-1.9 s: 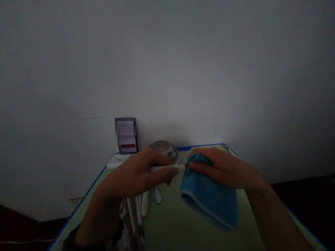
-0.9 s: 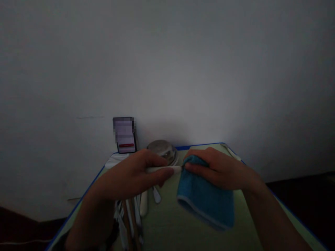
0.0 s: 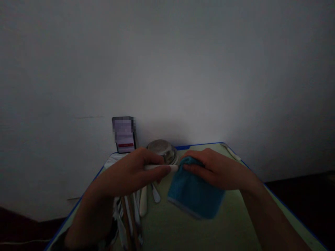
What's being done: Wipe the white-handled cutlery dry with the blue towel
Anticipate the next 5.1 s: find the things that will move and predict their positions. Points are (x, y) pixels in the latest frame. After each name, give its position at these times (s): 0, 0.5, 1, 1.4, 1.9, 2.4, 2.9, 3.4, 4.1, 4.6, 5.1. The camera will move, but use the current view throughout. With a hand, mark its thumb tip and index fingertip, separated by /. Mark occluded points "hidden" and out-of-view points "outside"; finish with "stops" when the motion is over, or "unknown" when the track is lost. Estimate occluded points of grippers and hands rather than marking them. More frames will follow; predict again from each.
white-handled fork: (172, 168) (172, 170) (173, 165) (176, 157) (173, 156) (173, 151) (168, 155) (168, 156) (177, 162) (178, 160) (175, 167)
blue towel: (196, 190) (195, 191) (199, 190) (199, 181) (194, 169) (195, 166) (201, 167) (200, 170) (206, 186) (203, 175) (205, 189)
left hand: (170, 169)/(166, 180) (167, 171)/(162, 180) (171, 161)/(160, 179) (159, 132)/(161, 151) (170, 151)/(161, 169) (170, 140)/(167, 155) (183, 152)/(175, 161) (179, 154)/(171, 164) (173, 164)/(163, 174) (179, 168)/(176, 172) (173, 169)/(171, 173)
right hand: (185, 169)/(181, 170) (186, 171)/(177, 171) (183, 165)/(176, 164) (186, 154)/(184, 157) (187, 145)/(188, 150) (189, 139)/(197, 148) (191, 140)/(198, 151) (187, 147)/(197, 154) (189, 160)/(192, 166) (188, 155)/(190, 157) (191, 166)/(186, 166)

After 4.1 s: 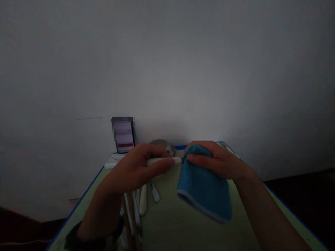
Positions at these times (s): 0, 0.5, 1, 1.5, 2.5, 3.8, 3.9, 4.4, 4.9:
white-handled fork: (176, 160) (176, 159) (173, 165) (174, 164) (174, 162) (175, 161) (175, 161) (170, 162) (162, 153)
blue towel: (204, 183) (201, 173) (203, 187) (201, 186) (198, 182) (198, 181) (198, 181) (205, 177) (198, 151)
left hand: (172, 163)/(162, 173) (178, 167)/(175, 171) (171, 167)/(170, 172) (172, 166)/(170, 173) (174, 166)/(172, 171) (175, 159)/(167, 172) (175, 164)/(170, 168) (169, 169)/(173, 163) (162, 159)/(163, 163)
right hand: (188, 158)/(190, 164) (186, 153)/(188, 155) (189, 164)/(184, 164) (187, 161)/(185, 163) (181, 160)/(183, 162) (185, 157)/(184, 159) (185, 156)/(184, 159) (191, 155)/(193, 159) (201, 139)/(198, 141)

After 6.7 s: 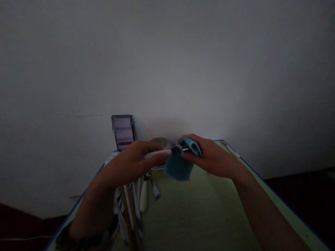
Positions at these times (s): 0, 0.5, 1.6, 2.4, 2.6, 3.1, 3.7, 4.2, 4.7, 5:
white-handled fork: (168, 152) (172, 158) (164, 150) (173, 159) (171, 160) (172, 161) (179, 153) (177, 156) (179, 157) (180, 157)
blue towel: (182, 161) (184, 172) (180, 152) (197, 173) (197, 175) (197, 174) (202, 169) (200, 155) (191, 176) (196, 181)
left hand: (169, 155)/(168, 164) (175, 161)/(172, 170) (167, 151)/(167, 159) (175, 166)/(173, 171) (171, 168)/(171, 171) (175, 166)/(170, 172) (159, 158)/(166, 147) (160, 161)/(168, 150) (171, 157)/(177, 151) (170, 155)/(175, 150)
right hand: (183, 158)/(179, 145) (180, 160)/(179, 156) (186, 155)/(172, 146) (183, 159)/(175, 156) (187, 158)/(177, 155) (183, 159)/(176, 157) (191, 152)/(193, 158) (198, 135)/(198, 146) (180, 149)/(184, 164) (182, 158)/(173, 160)

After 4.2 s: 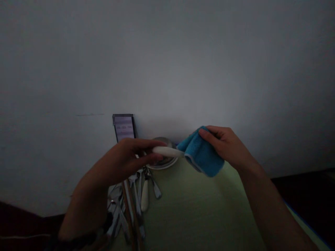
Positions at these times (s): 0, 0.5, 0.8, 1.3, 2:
blue towel: (203, 152) (194, 173) (198, 178) (195, 167) (194, 184)
left hand: (161, 157)/(170, 147) (172, 153)/(179, 147) (171, 152)/(177, 147) (165, 155)/(171, 149) (170, 151)/(174, 150)
right hand: (200, 131)/(200, 142) (182, 145)/(185, 162) (184, 155)/(175, 157) (193, 153)/(181, 143) (178, 160)/(183, 166)

